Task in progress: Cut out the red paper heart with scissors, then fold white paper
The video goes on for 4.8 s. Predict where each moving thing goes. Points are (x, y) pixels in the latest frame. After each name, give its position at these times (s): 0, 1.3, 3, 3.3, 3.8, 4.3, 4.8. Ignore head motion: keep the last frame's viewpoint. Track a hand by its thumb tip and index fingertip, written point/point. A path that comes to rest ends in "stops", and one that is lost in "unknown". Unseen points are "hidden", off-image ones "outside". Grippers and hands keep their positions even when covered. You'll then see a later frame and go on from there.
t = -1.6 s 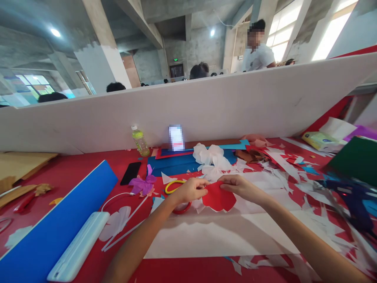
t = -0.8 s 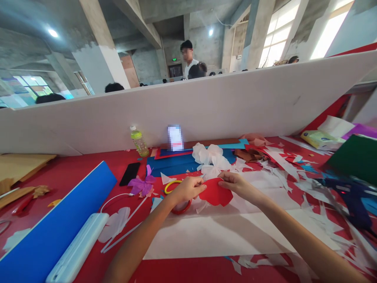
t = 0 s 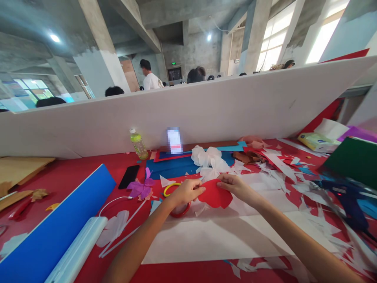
red paper heart cutout: (215, 194) (215, 194) (215, 197) (215, 194) (218, 187) (222, 182) (226, 178)
scissors with red and yellow handles: (180, 199) (180, 199) (180, 199) (180, 199) (185, 194) (186, 193) (184, 181)
left hand: (205, 189)/(197, 194) (209, 188)/(209, 186) (209, 191)/(209, 187) (203, 185)/(202, 187) (190, 191)/(186, 193) (188, 199)/(183, 190) (182, 185)/(179, 181)
right hand: (216, 184)/(219, 187) (216, 182)/(218, 186) (217, 186)/(216, 191) (218, 184)/(217, 187) (223, 178)/(220, 181) (228, 173)/(225, 175) (232, 170)/(229, 172)

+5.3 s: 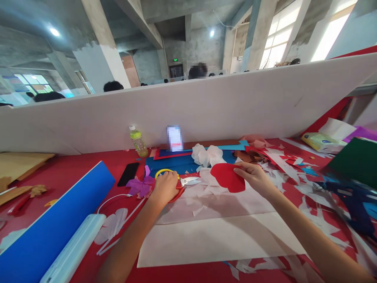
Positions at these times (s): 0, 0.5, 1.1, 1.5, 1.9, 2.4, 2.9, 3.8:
scissors with red and yellow handles: (178, 183) (180, 170) (191, 177) (193, 181) (194, 181) (196, 180) (196, 179) (192, 179)
left hand: (180, 185)/(176, 179) (179, 175)/(178, 172) (189, 186)/(190, 184) (190, 186)/(194, 187) (192, 187)/(193, 187) (194, 186)/(194, 187) (196, 185)/(194, 185) (189, 182)/(193, 176)

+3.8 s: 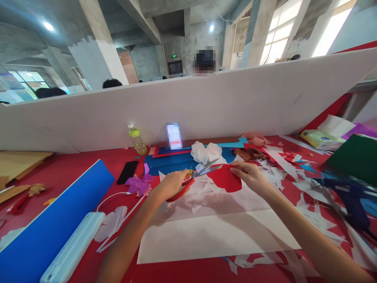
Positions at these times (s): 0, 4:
red paper heart cutout: (226, 178) (231, 165)
scissors with red and yellow handles: (191, 177) (212, 185)
left hand: (188, 180)/(192, 174) (210, 200)/(214, 188)
right hand: (231, 168)/(227, 171) (240, 167)/(241, 166)

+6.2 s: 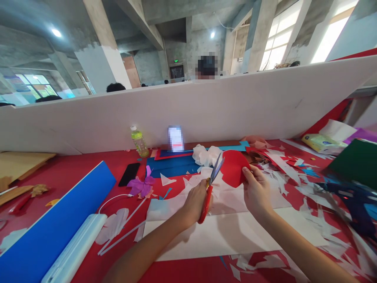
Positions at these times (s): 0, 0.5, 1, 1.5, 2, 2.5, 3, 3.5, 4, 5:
red paper heart cutout: (233, 168) (227, 172) (225, 174) (225, 174) (228, 172) (223, 176) (213, 179) (214, 184) (215, 174) (229, 163)
scissors with red and yellow handles: (210, 185) (208, 182) (206, 181) (207, 181) (196, 175) (185, 195) (185, 195) (185, 195) (185, 195) (190, 192)
left hand: (207, 200)/(211, 190) (205, 190)/(206, 184) (205, 188)/(205, 185) (202, 188)/(204, 185) (192, 181)/(191, 181) (207, 181)/(211, 179) (212, 181)/(211, 179) (212, 184)/(212, 177) (210, 183)/(206, 190) (190, 198)/(185, 193)
right hand: (244, 168)/(243, 166) (236, 171)/(235, 169) (234, 172)/(233, 172) (232, 173)/(232, 173) (237, 171)/(236, 170) (231, 175)/(230, 174) (222, 179)/(219, 176) (220, 192)/(220, 201) (218, 182)/(219, 191) (230, 172)/(229, 178)

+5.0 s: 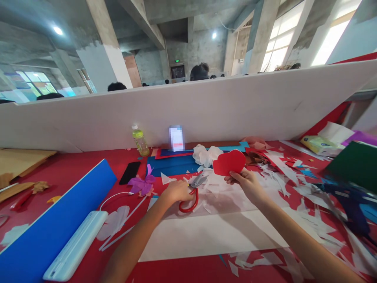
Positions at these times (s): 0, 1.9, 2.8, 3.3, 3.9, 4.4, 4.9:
red paper heart cutout: (229, 163) (241, 162) (238, 164) (238, 163) (231, 165) stops
scissors with red and yellow handles: (191, 191) (209, 180) (209, 181) (203, 176) (203, 177) (203, 177) (195, 171)
left hand: (190, 196)/(186, 192) (205, 193)/(207, 183) (205, 190)/(206, 185) (203, 185)/(204, 183) (201, 184)/(203, 183) (201, 183)/(201, 181) (194, 178)/(197, 175)

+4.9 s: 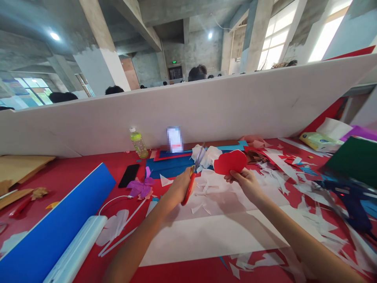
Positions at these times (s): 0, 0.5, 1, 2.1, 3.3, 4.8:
red paper heart cutout: (230, 163) (223, 168) (222, 169) (221, 173) (220, 173) (217, 185)
scissors with red and yellow handles: (193, 173) (194, 176) (192, 176) (192, 181) (193, 182) (195, 191)
left hand: (192, 179)/(195, 177) (193, 178)/(193, 175) (190, 183)/(191, 178) (190, 187)/(192, 182) (189, 182)/(191, 178) (196, 194)/(193, 192)
right hand: (230, 171)/(229, 177) (224, 175)/(224, 184) (225, 176)/(225, 184) (223, 178)/(225, 188) (224, 178)/(226, 187) (234, 183)/(236, 186)

